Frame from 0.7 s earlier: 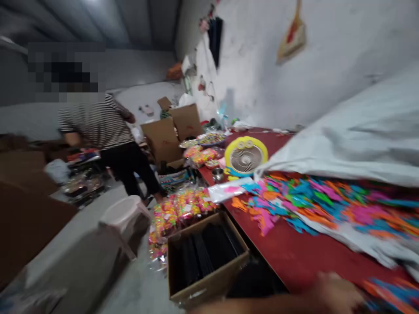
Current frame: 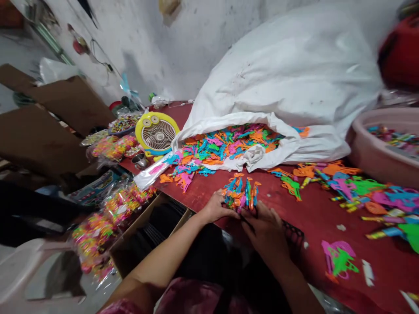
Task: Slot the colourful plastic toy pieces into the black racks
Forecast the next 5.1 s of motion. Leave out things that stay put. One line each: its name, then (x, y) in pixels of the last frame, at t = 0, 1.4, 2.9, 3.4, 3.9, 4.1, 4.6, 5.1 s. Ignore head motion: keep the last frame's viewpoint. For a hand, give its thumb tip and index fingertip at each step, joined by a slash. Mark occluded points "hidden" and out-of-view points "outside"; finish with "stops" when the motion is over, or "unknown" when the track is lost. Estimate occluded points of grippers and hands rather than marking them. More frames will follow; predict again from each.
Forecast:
black plastic grid rack: (265, 218) (258, 231) (255, 220) (254, 220) (250, 226) (248, 226) (251, 227) (261, 230)
green and blue toy guns: hidden (341, 222) (299, 229) (296, 230) (294, 227) (293, 227) (285, 224) (263, 216)
left hand: (241, 219)/(240, 207) (224, 230)/(227, 223) (240, 216)/(228, 202) (240, 216)/(229, 202) (239, 221)/(225, 190) (242, 215)/(241, 196) (248, 218)/(244, 203) (249, 222)/(247, 208)
right hand: (246, 220)/(241, 211) (313, 239)/(315, 244) (280, 237)/(286, 254) (277, 237)/(290, 261) (276, 235)/(287, 255) (276, 235)/(285, 253) (267, 231)/(274, 246) (252, 227)/(253, 224)

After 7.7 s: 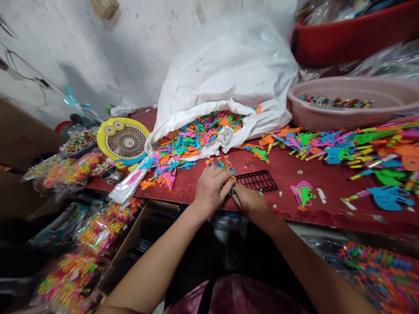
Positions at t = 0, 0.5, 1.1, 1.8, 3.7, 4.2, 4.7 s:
black plastic grid rack: (250, 182) (251, 185) (250, 186) (249, 188) (232, 195) (233, 195) (228, 196)
left hand: (235, 181)/(234, 176) (235, 183)/(234, 177) (226, 189)/(216, 167) (228, 185)/(230, 178) (224, 186)/(223, 174) (224, 186)/(223, 173) (220, 179)/(211, 168)
right hand: (232, 194)/(230, 193) (232, 194)/(232, 195) (238, 197)/(234, 192) (241, 205)/(238, 194) unknown

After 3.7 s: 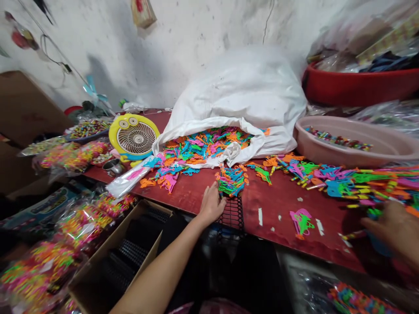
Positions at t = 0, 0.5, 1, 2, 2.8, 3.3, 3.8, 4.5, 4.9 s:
green toy gun: hidden hidden (319, 207) (312, 207) (312, 207) (310, 204) (328, 205) (250, 199) (240, 200)
left hand: (224, 199)/(225, 186) (225, 199)/(225, 186) (223, 191)/(217, 178) (223, 187)/(225, 181) (225, 184)/(220, 177) (223, 197)/(217, 184) (220, 194)/(223, 186) (224, 194)/(226, 193) (224, 193)/(225, 193)

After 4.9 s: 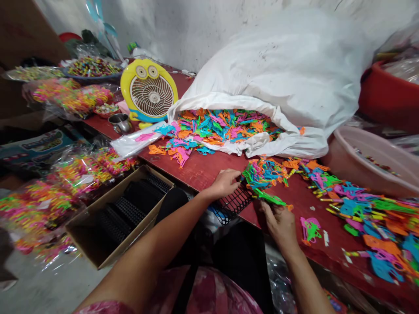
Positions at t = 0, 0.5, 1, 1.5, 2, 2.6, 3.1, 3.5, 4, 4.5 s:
black plastic grid rack: (236, 200) (233, 201) (234, 200) (235, 200) (254, 208) (251, 201) (249, 198) (249, 198) (253, 190) (244, 196)
green toy gun: (272, 199) (265, 203) (261, 196) (259, 189) (265, 189) (289, 189) (291, 188) (294, 186) (297, 185) (267, 178)
left hand: (239, 183)/(240, 183) (239, 183)/(240, 182) (239, 183)/(241, 182) (239, 183)/(241, 182) (268, 196)/(264, 180) (267, 186)/(269, 180) (271, 184)/(271, 182) (269, 184)/(269, 183) (258, 180)/(257, 169) (244, 199)/(243, 189)
right hand: (262, 203)/(260, 210) (259, 205)/(254, 200) (257, 201)/(252, 197) (258, 197)/(257, 204) (257, 197)/(255, 199) (262, 200)/(259, 198) (268, 190)/(263, 182) (268, 191)/(263, 184) (267, 195)/(271, 180) (257, 195)/(264, 174)

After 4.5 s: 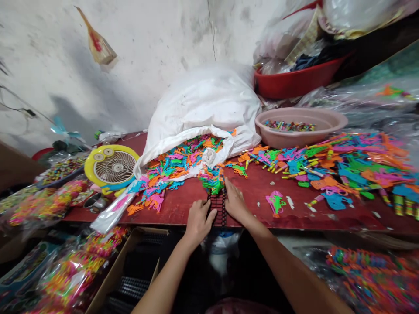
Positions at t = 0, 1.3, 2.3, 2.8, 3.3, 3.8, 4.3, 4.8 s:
black plastic grid rack: (217, 206) (231, 200) (228, 204) (225, 200) (230, 204) (230, 199) (244, 196) (243, 199)
green toy gun: (211, 184) (220, 181) (221, 180) hidden hidden hidden hidden hidden
orange and pink toy guns: hidden (269, 195) (235, 194) (245, 191) (244, 197) (232, 197) hidden hidden
left hand: (215, 209)/(213, 201) (230, 209)/(232, 198) (228, 214)/(228, 215) (213, 203)/(199, 188) (225, 213)/(203, 198) (206, 210)/(197, 193) (234, 195)/(236, 193) (232, 197)/(236, 192)
right hand: (228, 199)/(224, 178) (272, 193)/(271, 187) (233, 210)/(238, 212) (231, 202)/(235, 205) (234, 210)/(245, 223) (233, 209)/(235, 211) (234, 209)/(232, 207) (266, 196)/(262, 192)

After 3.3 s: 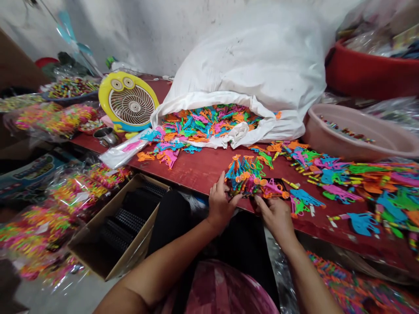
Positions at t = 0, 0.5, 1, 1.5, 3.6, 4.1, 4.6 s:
black plastic grid rack: (252, 189) (271, 188) (273, 187) (279, 191) (244, 194) (239, 191) (235, 188)
orange and pink toy guns: (272, 188) (256, 183) hidden hidden hidden hidden hidden
blue toy gun: (306, 198) (306, 198) (306, 198) hidden (311, 168) (289, 174) (258, 173)
left hand: (242, 195)/(224, 173) (235, 187)/(232, 167) (270, 184)/(269, 181) (269, 185)/(271, 181) (248, 171)/(263, 155) (245, 168)/(256, 146) (244, 167)/(256, 147)
right hand: (256, 196)/(260, 211) (254, 195)/(254, 197) (252, 195)/(249, 191) (294, 195)/(289, 189) (292, 174)/(292, 181) (275, 178)/(274, 181) (248, 178)/(247, 179)

